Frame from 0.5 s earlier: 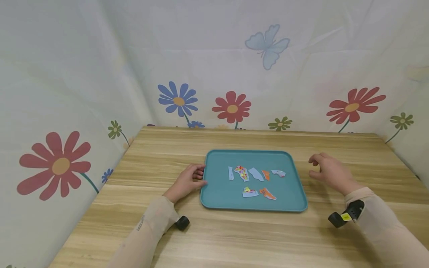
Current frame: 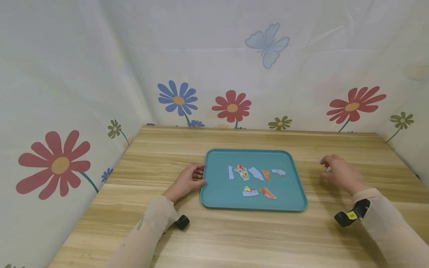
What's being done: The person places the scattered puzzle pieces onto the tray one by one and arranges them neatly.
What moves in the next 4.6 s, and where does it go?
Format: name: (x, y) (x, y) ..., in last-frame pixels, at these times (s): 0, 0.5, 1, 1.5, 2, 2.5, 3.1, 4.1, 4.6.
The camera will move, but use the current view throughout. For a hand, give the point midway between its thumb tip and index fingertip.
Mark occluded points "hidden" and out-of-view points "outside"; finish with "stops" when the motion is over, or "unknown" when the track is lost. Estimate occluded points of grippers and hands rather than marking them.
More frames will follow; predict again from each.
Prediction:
light blue puzzle piece with red patch: (328, 169) (325, 164) (325, 164) (324, 164) (323, 164) (324, 164) (324, 163) (298, 171) (286, 180)
right hand: (313, 168) (318, 168) (321, 169) (321, 169) (321, 169) (322, 169) (321, 169) (298, 176) (286, 185)

